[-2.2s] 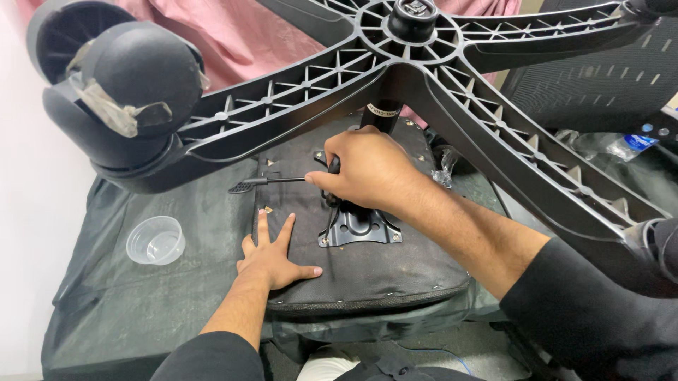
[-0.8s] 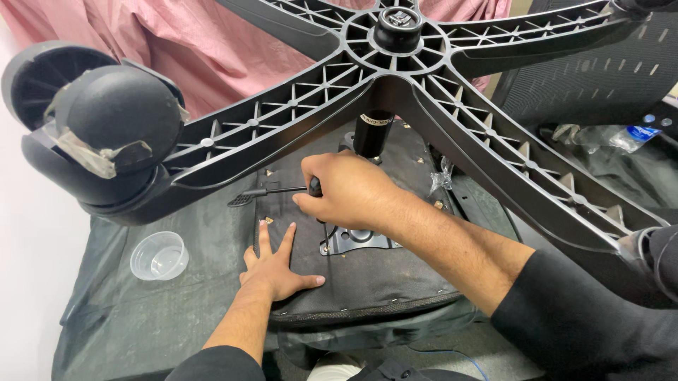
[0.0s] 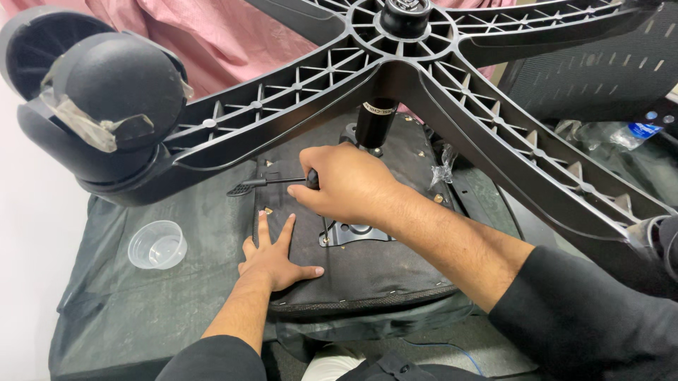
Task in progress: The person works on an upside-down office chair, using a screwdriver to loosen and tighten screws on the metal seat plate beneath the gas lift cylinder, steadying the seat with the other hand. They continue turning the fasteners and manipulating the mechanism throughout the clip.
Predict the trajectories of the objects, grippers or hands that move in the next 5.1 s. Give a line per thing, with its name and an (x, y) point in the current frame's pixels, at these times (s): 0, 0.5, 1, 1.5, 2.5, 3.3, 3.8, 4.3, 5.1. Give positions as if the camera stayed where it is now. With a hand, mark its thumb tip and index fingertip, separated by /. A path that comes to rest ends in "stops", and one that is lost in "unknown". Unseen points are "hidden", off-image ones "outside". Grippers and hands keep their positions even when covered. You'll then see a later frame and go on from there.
black-handled screwdriver: (317, 195) (320, 195) (327, 190) (328, 186) (333, 187) (329, 179) (328, 188) (329, 191) (317, 189)
left hand: (321, 277)/(290, 216) (322, 278)/(290, 216) (322, 277)/(290, 215) (322, 278)/(292, 217) (323, 277)/(292, 216) (320, 272)/(289, 211) (322, 269)/(289, 212) (322, 263)/(292, 216) (316, 262)/(288, 215)
right hand: (294, 194)/(319, 182) (300, 199)/(321, 181) (313, 201)/(317, 172) (317, 188)/(316, 168) (337, 185)/(323, 171) (318, 174)/(345, 158) (313, 187)/(341, 173) (310, 191)/(337, 175) (304, 185)/(320, 176)

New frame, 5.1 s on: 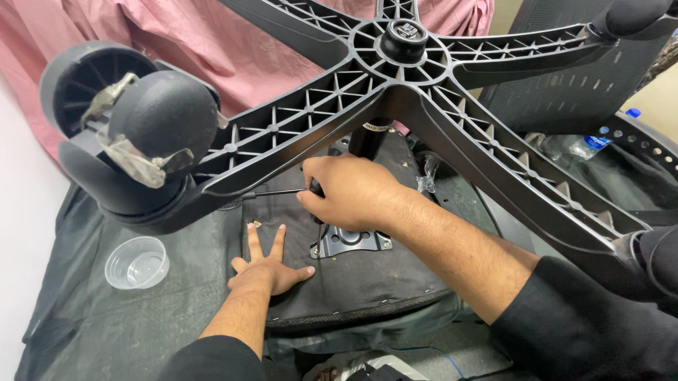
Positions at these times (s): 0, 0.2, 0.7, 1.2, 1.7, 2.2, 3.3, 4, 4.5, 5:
right hand: (304, 199)/(319, 190) (299, 198)/(314, 188) (305, 203)/(318, 193) (312, 200)/(322, 190) (302, 204)/(315, 194) (304, 203)/(315, 185) (310, 210)/(314, 198) (294, 206)/(311, 192) (300, 210)/(306, 196) (321, 219)/(307, 200)

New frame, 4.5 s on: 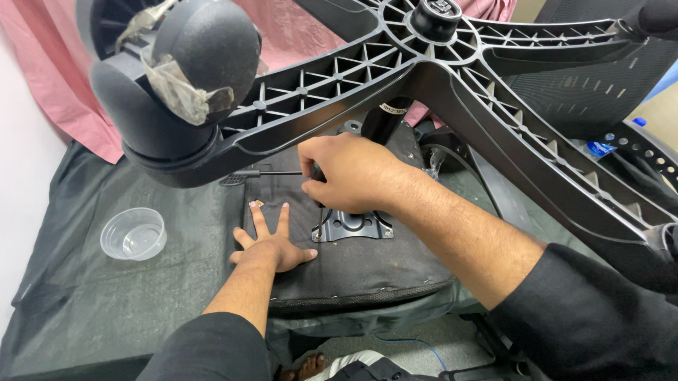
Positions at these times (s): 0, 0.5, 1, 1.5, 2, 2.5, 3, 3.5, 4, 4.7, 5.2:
black-handled screwdriver: (319, 186) (328, 185) (329, 189) (333, 186) (332, 190) (334, 185) (338, 186) (327, 192) (330, 195) (325, 186) (328, 185)
left hand: (317, 253)/(285, 206) (317, 254)/(284, 206) (315, 253)/(285, 206) (315, 253)/(284, 205) (315, 253)/(283, 205) (316, 254)/(282, 206) (313, 253)/(282, 206) (318, 242)/(307, 222) (317, 236)/(315, 235) (320, 241)/(315, 238) (319, 244)/(319, 237)
right hand: (310, 191)/(316, 177) (330, 202)/(317, 182) (326, 192)/(333, 183) (337, 199)/(324, 169) (315, 173)/(330, 161) (338, 194)/(328, 172) (329, 197)/(337, 184) (327, 197)/(321, 189) (332, 198)/(324, 191) (312, 180)/(314, 162) (317, 185)/(318, 172)

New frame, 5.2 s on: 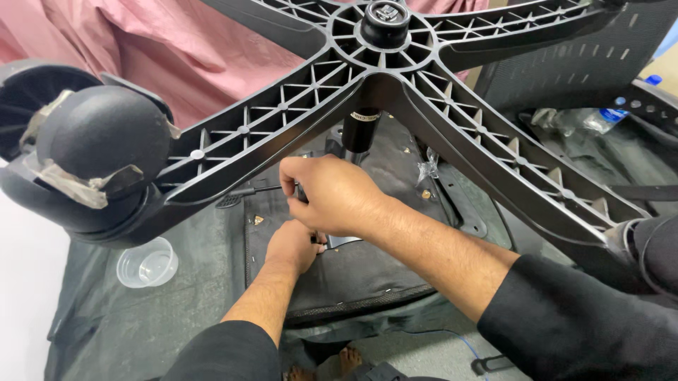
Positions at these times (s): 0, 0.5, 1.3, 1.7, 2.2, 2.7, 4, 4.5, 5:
black-handled screwdriver: (305, 201) (307, 208) (291, 211) (293, 202) (301, 207) (300, 210) (289, 217) (292, 208) (308, 204)
left hand: (321, 251)/(320, 243) (315, 240)/(317, 225) (312, 238)/(328, 221) (315, 249)/(312, 245) (320, 251)/(315, 246) (313, 249)/(313, 242) (313, 238)/(321, 224) (315, 252)/(318, 244) (318, 250)/(318, 248)
right hand: (294, 203)/(294, 190) (297, 213)/(298, 203) (281, 221)/(289, 208) (275, 208)/(289, 195) (288, 220)/(295, 204) (288, 226)/(299, 214) (280, 232)/(285, 221) (281, 224)/(284, 205) (292, 220)/(304, 207)

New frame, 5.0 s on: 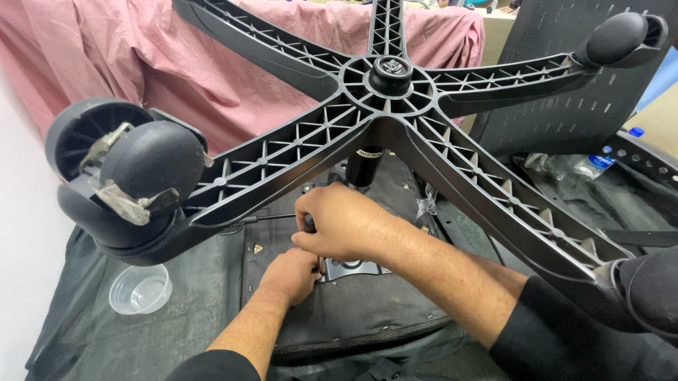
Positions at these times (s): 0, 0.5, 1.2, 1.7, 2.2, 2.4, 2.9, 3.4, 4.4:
black-handled screwdriver: (312, 229) (312, 227) (320, 222) (316, 226) (319, 234) (321, 236) (321, 238) stops
left hand: (317, 275)/(317, 273) (319, 279)/(323, 268) (314, 257)/(328, 246) (322, 183)/(330, 177) (339, 161)/(348, 187) (339, 162)/(347, 173) (342, 182)/(348, 174) (329, 197)/(343, 189) (325, 203)/(338, 209)
right hand: (297, 243)/(309, 231) (308, 243)/(313, 231) (313, 219)/(318, 200) (310, 212)/(312, 193) (308, 244)/(310, 239) (308, 238)/(312, 238) (311, 240)/(305, 227) (304, 240)/(302, 241) (341, 269)/(334, 251)

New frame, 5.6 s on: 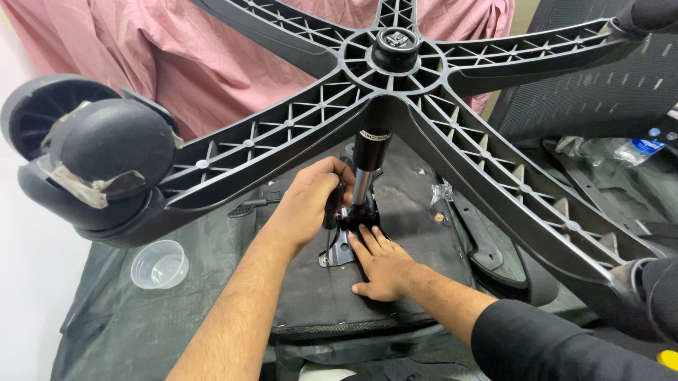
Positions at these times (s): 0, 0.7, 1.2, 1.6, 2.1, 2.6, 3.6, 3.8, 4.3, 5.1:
black-handled screwdriver: (332, 213) (346, 217) (328, 211) (319, 214) (331, 221) (331, 222) (324, 226) (335, 228) (333, 218) (350, 213)
left hand: (333, 181)/(351, 189) (367, 200)/(371, 191) (351, 183)/(336, 185) (336, 165)/(339, 190) (345, 190)/(357, 200) (359, 206)/(332, 206) (330, 187)/(344, 209) (350, 189)/(358, 210) (350, 184)/(353, 208) (373, 207)/(377, 211)

